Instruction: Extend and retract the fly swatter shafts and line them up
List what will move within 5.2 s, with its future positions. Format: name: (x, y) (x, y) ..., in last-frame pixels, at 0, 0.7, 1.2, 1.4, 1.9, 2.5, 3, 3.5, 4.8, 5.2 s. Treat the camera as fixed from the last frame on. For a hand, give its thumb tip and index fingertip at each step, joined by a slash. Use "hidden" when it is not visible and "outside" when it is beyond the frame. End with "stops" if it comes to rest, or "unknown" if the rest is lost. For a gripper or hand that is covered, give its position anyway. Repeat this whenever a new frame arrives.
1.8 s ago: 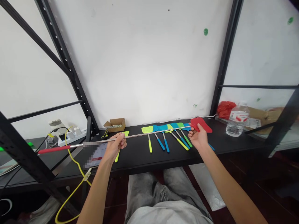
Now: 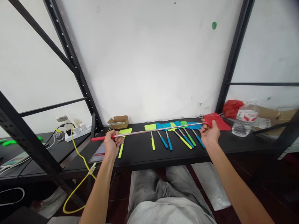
red telescopic fly swatter: (160, 129) (160, 130) (162, 130) (159, 129) (158, 129) (154, 132) (154, 132) (152, 134) (162, 133) (165, 133)
left hand: (116, 130)/(115, 140) (117, 131)/(116, 141) (132, 132)/(130, 141) (131, 131)/(128, 141) (119, 130)/(118, 140) (119, 132)/(116, 141) (119, 132)/(116, 140) (126, 131)/(123, 140) (137, 132)/(132, 143) (144, 135)/(143, 139)
right hand: (214, 120)/(205, 121) (214, 121)/(204, 123) (202, 120)/(193, 124) (208, 117)/(205, 124) (207, 122)/(205, 124) (195, 127)/(195, 128) (195, 127)/(195, 128) (186, 129)/(185, 131) (181, 129)/(181, 134) (181, 128)/(180, 131)

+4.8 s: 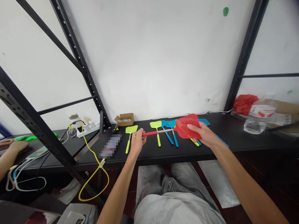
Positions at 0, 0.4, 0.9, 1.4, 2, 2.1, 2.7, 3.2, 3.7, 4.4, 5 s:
red telescopic fly swatter: (168, 130) (171, 129) (167, 129) (148, 121) (147, 121) (146, 121) (146, 130) (149, 133) stops
yellow-green telescopic fly swatter: (129, 139) (129, 139) (129, 139) (129, 139) (129, 139) (129, 139) (129, 139) (129, 139) (129, 136) (130, 136) (136, 126)
left hand: (143, 129)/(138, 139) (150, 131)/(149, 136) (151, 138)/(152, 141) (144, 133)/(147, 138) (146, 134)/(145, 138) (146, 134)/(145, 137) (146, 137)/(146, 135) (152, 140)/(152, 136) (133, 138)/(127, 135) (129, 142)/(130, 140) (136, 134)/(136, 127)
right hand: (188, 126)/(188, 130) (188, 125)/(187, 128) (189, 122)/(182, 127) (177, 131)/(173, 135) stops

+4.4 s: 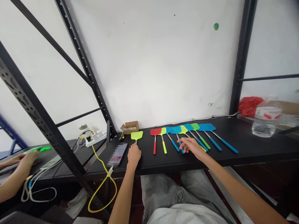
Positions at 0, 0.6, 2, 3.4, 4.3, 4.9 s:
yellow-green telescopic fly swatter: (136, 143) (142, 133) (176, 146) (176, 146) (180, 138) (182, 139)
left hand: (135, 150)/(136, 148) (141, 141)/(141, 134) (177, 147)/(178, 155) (175, 148)/(173, 153) (168, 148)/(166, 155) (173, 149)/(173, 154)
right hand: (181, 137)/(178, 142) (181, 137)/(178, 143) (176, 142)/(177, 148) (175, 142)/(176, 146) (188, 130)/(187, 133) (176, 140)/(173, 146)

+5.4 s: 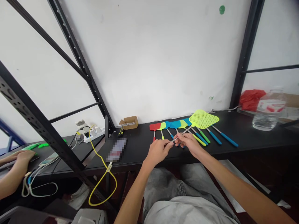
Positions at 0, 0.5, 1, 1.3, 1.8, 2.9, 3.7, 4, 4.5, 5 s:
yellow-green telescopic fly swatter: (183, 133) (186, 130) (190, 129) (188, 130) (178, 137) (179, 133) (185, 131) (189, 131) (191, 129) (192, 127)
left hand: (172, 143)/(173, 149) (170, 143)/(169, 149) (167, 144)/(165, 151) (169, 144)/(168, 145) (170, 144)/(168, 149) (164, 143)/(162, 150) (165, 143)/(162, 150) (168, 144)/(165, 150) (168, 144)/(166, 150) (164, 143)/(163, 150)
right hand: (177, 133)/(175, 140) (182, 128)/(180, 134) (194, 122)/(192, 128) (185, 128)/(181, 133) (177, 133)/(174, 139) (193, 121)/(190, 127) (183, 129)/(180, 134) (177, 134)/(172, 139) (178, 131)/(176, 137) (184, 126)/(182, 132)

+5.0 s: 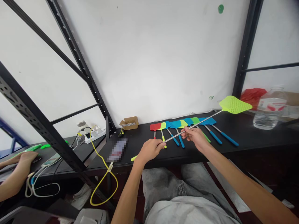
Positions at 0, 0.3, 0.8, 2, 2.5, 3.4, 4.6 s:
yellow-green telescopic fly swatter: (192, 127) (194, 126) (194, 127) (157, 128) (151, 130) (159, 131) (189, 127)
left hand: (165, 143)/(163, 150) (164, 143)/(162, 150) (159, 146)/(154, 152) (154, 135)/(153, 134) (138, 128)/(140, 131) (144, 129)/(146, 132) (145, 131)/(145, 131)
right hand: (185, 126)/(182, 132) (189, 124)/(187, 130) (198, 121)/(196, 125) (193, 122)/(191, 123) (187, 125)/(183, 126) (186, 127)/(183, 129) (193, 124)/(191, 125)

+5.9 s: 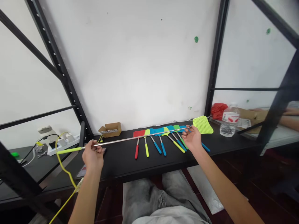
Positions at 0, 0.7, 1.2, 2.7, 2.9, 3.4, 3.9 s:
yellow-green telescopic fly swatter: (138, 138) (137, 142) (146, 143) (157, 133) (150, 135) (151, 135) (131, 140)
left hand: (94, 141)/(96, 142) (89, 144)/(91, 151) (122, 141)/(126, 147) (141, 150)/(140, 158) (139, 150)/(140, 159) (138, 149)/(139, 159) (126, 151)/(128, 149)
right hand: (192, 125)/(188, 126) (206, 125)/(196, 130) (188, 130)/(178, 135) (168, 120)/(163, 125) (154, 124)/(150, 132) (151, 130)/(147, 137) (156, 188)/(152, 196)

